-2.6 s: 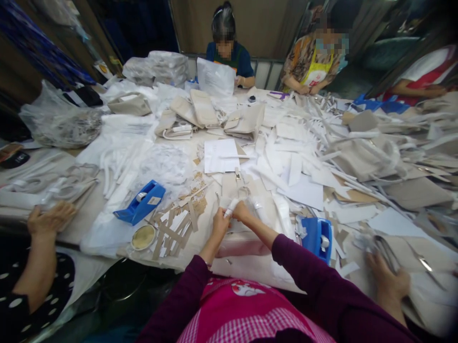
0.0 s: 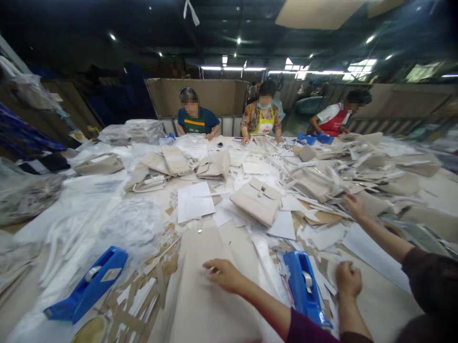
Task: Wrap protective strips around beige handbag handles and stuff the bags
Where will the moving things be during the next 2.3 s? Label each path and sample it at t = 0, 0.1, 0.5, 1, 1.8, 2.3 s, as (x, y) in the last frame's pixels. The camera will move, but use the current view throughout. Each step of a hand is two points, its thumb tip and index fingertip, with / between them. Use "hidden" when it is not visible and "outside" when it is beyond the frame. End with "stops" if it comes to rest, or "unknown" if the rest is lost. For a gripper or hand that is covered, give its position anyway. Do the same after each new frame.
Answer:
right hand: (212, 273)/(205, 263) (237, 245)/(232, 234) (254, 217)/(258, 201) unknown

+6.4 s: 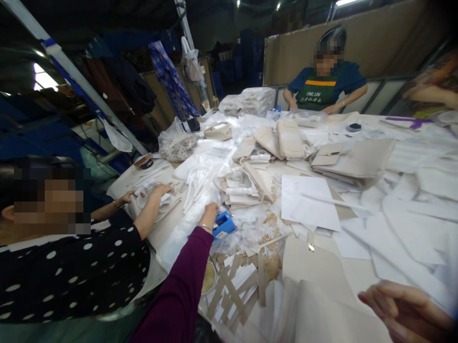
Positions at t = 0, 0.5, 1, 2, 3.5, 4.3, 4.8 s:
beige handbag with open flap: (329, 305) (329, 305) outside outside outside outside outside

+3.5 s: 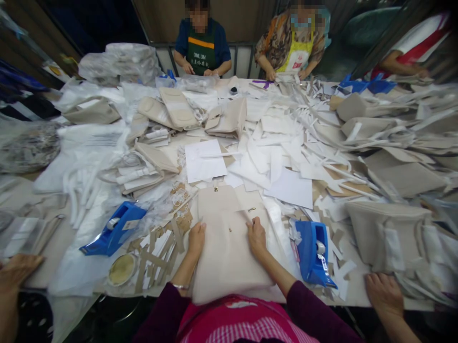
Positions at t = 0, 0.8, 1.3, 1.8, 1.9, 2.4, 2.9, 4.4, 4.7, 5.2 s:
left hand: (205, 225)/(203, 232) (211, 224)/(204, 222) (198, 230)/(196, 222) (197, 232)/(197, 222) (197, 233)/(196, 222) (196, 228)/(196, 222) (204, 229)/(208, 223) (220, 231)/(214, 216) (225, 233)/(221, 216) (224, 234)/(222, 220)
right hand: (251, 223)/(252, 225) (246, 221)/(249, 223) (234, 222)/(242, 223) (229, 226)/(221, 217) (223, 232)/(212, 225) (218, 242)/(210, 230) (228, 221)/(225, 214) (221, 227)/(212, 219) (227, 226)/(220, 215) (267, 257)/(242, 250)

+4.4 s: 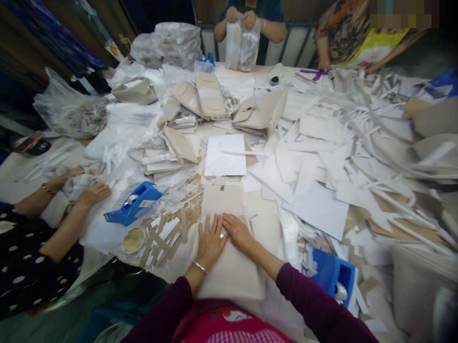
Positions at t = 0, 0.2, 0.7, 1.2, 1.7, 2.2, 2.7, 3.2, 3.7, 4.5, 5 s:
beige handbag with open flap: (228, 251) (231, 249) (230, 249) (228, 248) (230, 249) (230, 250) (229, 250) (227, 247) (226, 249) (224, 247) (229, 240)
left hand: (226, 234)/(223, 217) (231, 237)/(229, 219) (229, 238)/(230, 223) (230, 236)/(231, 221) (231, 236)/(232, 221) (231, 236)/(232, 221) (230, 235)/(231, 221) (230, 236)/(232, 221) (229, 238)/(228, 223) (227, 233)/(228, 219) (229, 234)/(232, 220)
right hand: (228, 230)/(220, 219) (234, 231)/(229, 218) (272, 323)/(240, 296) unknown

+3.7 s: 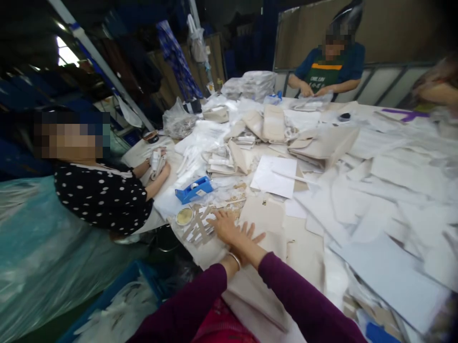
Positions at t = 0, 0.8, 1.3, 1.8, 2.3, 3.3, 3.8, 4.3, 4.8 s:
beige handbag with open flap: (254, 257) (253, 254) (260, 248) (262, 245) (262, 250) (256, 258) (254, 261) stops
right hand: (214, 226)/(207, 219) (241, 214)/(240, 216) (406, 309)/(415, 280) (415, 294)/(408, 280) outside/(436, 298) (259, 248)/(256, 244) (257, 246)/(249, 231) (248, 247)/(245, 233) (251, 245)/(249, 232)

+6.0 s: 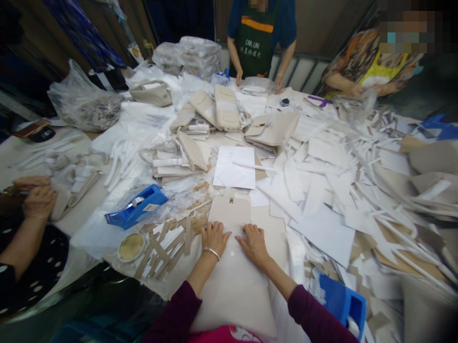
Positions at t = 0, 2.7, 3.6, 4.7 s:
white protective strip: hidden (403, 239) (225, 226) (235, 202)
left hand: (229, 233)/(223, 231) (237, 244)/(236, 228) (240, 250)/(232, 231) (241, 251)/(229, 234)
right hand: (238, 237)/(243, 235) (390, 233)/(381, 238) (243, 232)/(235, 229) (238, 209)/(237, 203)

